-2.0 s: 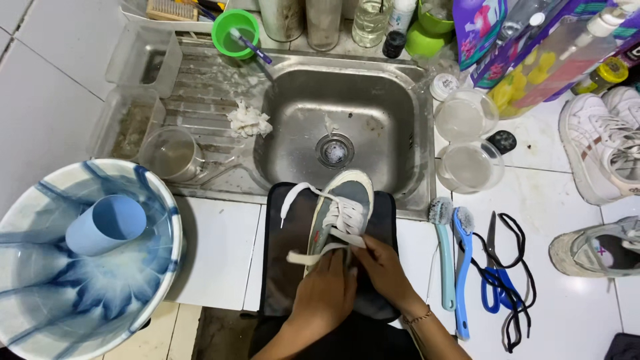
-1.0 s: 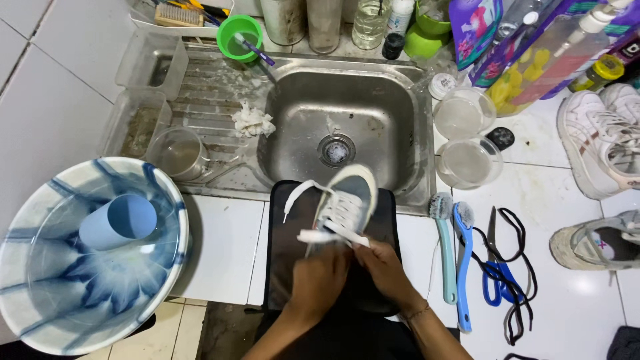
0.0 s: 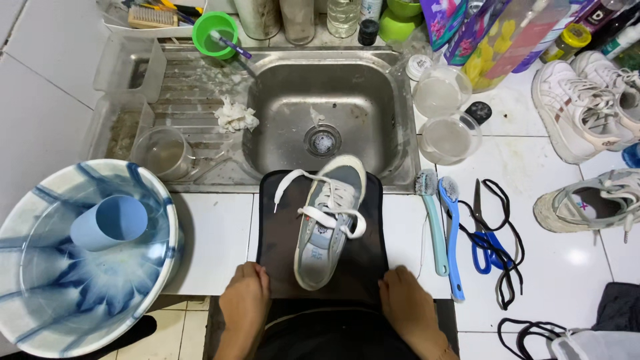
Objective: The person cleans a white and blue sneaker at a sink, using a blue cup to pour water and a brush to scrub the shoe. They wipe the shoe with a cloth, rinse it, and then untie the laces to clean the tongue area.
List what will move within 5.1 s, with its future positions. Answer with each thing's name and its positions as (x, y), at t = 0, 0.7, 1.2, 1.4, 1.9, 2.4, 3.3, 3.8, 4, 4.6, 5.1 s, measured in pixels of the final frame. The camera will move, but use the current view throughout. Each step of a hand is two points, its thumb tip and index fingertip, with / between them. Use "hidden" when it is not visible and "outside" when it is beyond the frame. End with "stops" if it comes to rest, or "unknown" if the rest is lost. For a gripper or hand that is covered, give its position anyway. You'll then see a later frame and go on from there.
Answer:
white shoelace: (333, 208) (332, 218) (336, 217) (335, 216) (342, 226) (340, 217) (333, 215) (336, 232) (336, 232) (324, 224) (312, 210)
left hand: (262, 271)/(258, 273) (335, 250)/(317, 257) (331, 248)/(321, 256) (334, 248)/(325, 256) (332, 248)/(320, 259) (334, 245)/(328, 250) (312, 225)/(306, 214) (306, 232)/(312, 221) (300, 233)/(312, 220) (302, 229)/(309, 215) (298, 228)/(303, 213)
right hand: (380, 281)/(385, 287) (342, 243)/(347, 247) (343, 248)/(353, 249) (336, 241)/(350, 248) (371, 267)/(357, 257) (339, 238)/(340, 240) (347, 256)/(363, 266) (317, 205)/(323, 211) (323, 204)/(317, 206) (313, 201)/(318, 203) (315, 192)/(281, 203)

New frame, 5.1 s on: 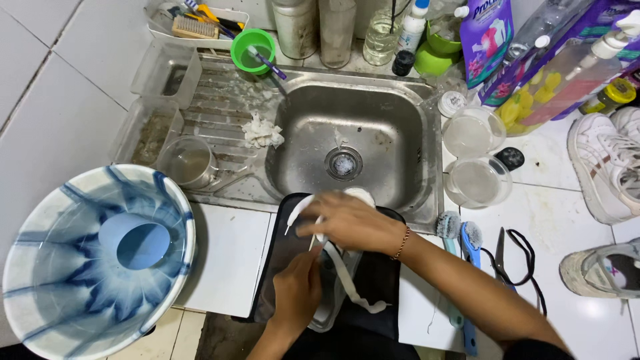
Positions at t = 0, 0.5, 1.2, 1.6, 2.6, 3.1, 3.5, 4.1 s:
white shoelace: (330, 246) (326, 241) (323, 214) (320, 214) (312, 221) (310, 222) (309, 217) (290, 217)
left hand: (313, 261)/(319, 247) (322, 265)/(327, 253) (321, 234)/(319, 240) (316, 226)/(306, 238) (314, 241)/(314, 240) (287, 208)/(285, 213) (288, 200)/(289, 205) (293, 228)/(300, 231)
right hand: (335, 226)/(299, 233) (328, 201)/(338, 217) (319, 256)/(315, 244) (330, 253)/(328, 259) (315, 258)/(311, 253) (319, 265)/(317, 264) (317, 264)/(314, 259) (319, 262)/(302, 238)

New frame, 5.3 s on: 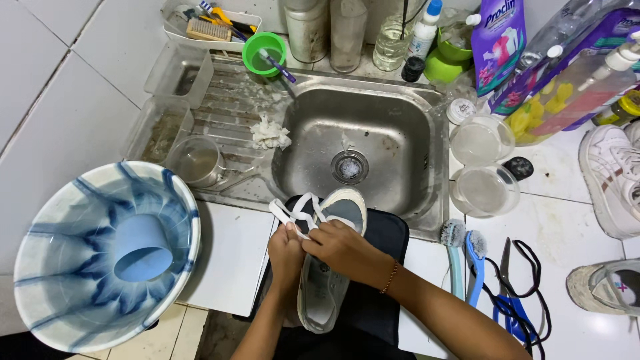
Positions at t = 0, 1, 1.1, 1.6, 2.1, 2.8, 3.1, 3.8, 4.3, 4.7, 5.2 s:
white and blue-gray sneaker: (331, 262) (330, 262) (331, 262) (331, 262) (331, 261) (332, 257) (339, 254) (337, 250) (336, 249) (344, 255) (345, 255)
white shoelace: (300, 215) (300, 220) (300, 220) (303, 218) (310, 233) (326, 234) (332, 232) (339, 228) (335, 230) (348, 229) (348, 231)
left hand: (286, 224)/(301, 236) (309, 233)/(305, 234) (309, 233)/(305, 236) (309, 231)/(303, 236) (273, 235)/(263, 250) (343, 276)/(328, 280) (337, 276)/(328, 281) (341, 268)/(331, 273) (342, 263)/(332, 277) (347, 273)/(335, 287) (350, 272)/(338, 285)
right hand: (312, 243)/(314, 250) (318, 247)/(314, 244) (318, 249)/(320, 244) (312, 243)/(326, 249) (345, 225)/(347, 214) (347, 256)/(355, 264) (359, 227)/(370, 237) (374, 212)/(381, 222) (364, 237)/(363, 242) (363, 235)/(390, 268) (355, 249)/(372, 270)

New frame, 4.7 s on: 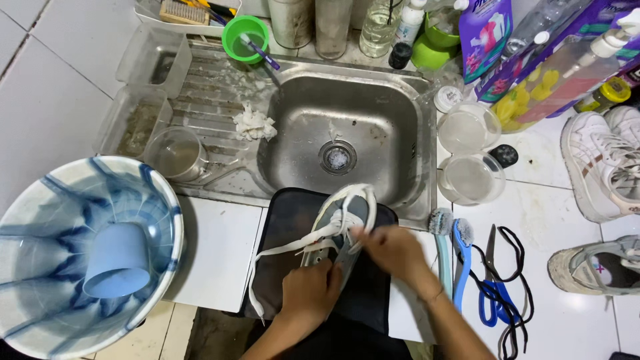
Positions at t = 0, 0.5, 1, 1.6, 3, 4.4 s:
white shoelace: (338, 222) (339, 225) (352, 211) (343, 221) (362, 275) (340, 252)
left hand: (338, 266)/(327, 280) (341, 265)/(330, 278) (336, 259)/(325, 276) (360, 272)/(338, 230) (373, 340)/(386, 327) (320, 252)/(311, 264)
right hand: (354, 228)/(381, 260) (346, 242)/(363, 262) (410, 178)/(416, 204) (356, 250)/(372, 259) (342, 227)/(331, 227) (314, 215)/(328, 218)

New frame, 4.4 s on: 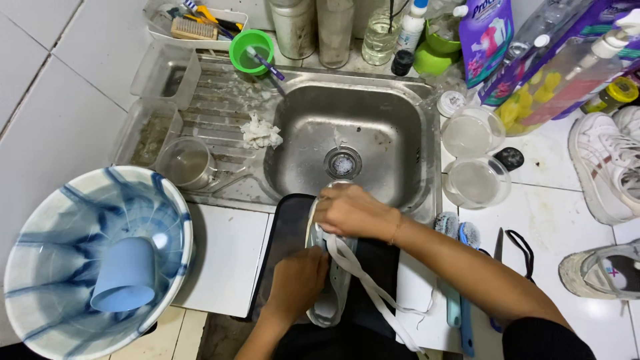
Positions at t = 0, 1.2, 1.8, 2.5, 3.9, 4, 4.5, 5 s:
white and blue-gray sneaker: (332, 255) (333, 253) (336, 257) (336, 257) (345, 259) (345, 260) (349, 260) (334, 253)
white shoelace: (344, 255) (318, 212) (330, 212) (316, 213) (319, 216) (302, 225) (346, 233) (335, 223)
left hand: (325, 256)/(317, 267) (284, 196)/(284, 195) (234, 190)/(239, 198) (265, 187)/(270, 184) (285, 230)/(273, 246) (263, 251)/(247, 266) (339, 276)/(320, 277) (345, 278)/(330, 252)
right hand: (318, 219)/(332, 222) (333, 239)/(333, 246) (343, 248)/(330, 243) (345, 247)/(334, 251) (346, 255)/(338, 234) (347, 251)/(353, 229) (361, 248)/(375, 262) (352, 235)/(357, 237)

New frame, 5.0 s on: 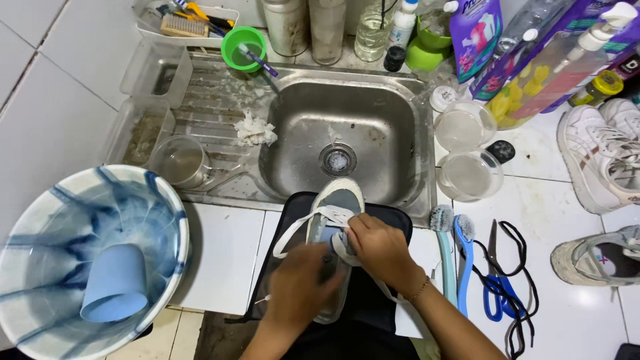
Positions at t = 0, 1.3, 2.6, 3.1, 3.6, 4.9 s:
white shoelace: (332, 218) (344, 218) (350, 211) (349, 222) (363, 224) (331, 228)
left hand: (343, 273)/(327, 247) (341, 254)/(334, 253) (342, 242)/(335, 260) (344, 246)/(337, 260) (349, 250)/(341, 264) (306, 246)/(310, 255)
right hand: (349, 229)/(354, 232) (355, 221)/(367, 225) (387, 199)/(390, 211) (358, 229)/(367, 239) (366, 210)/(366, 230) (369, 229)/(359, 220)

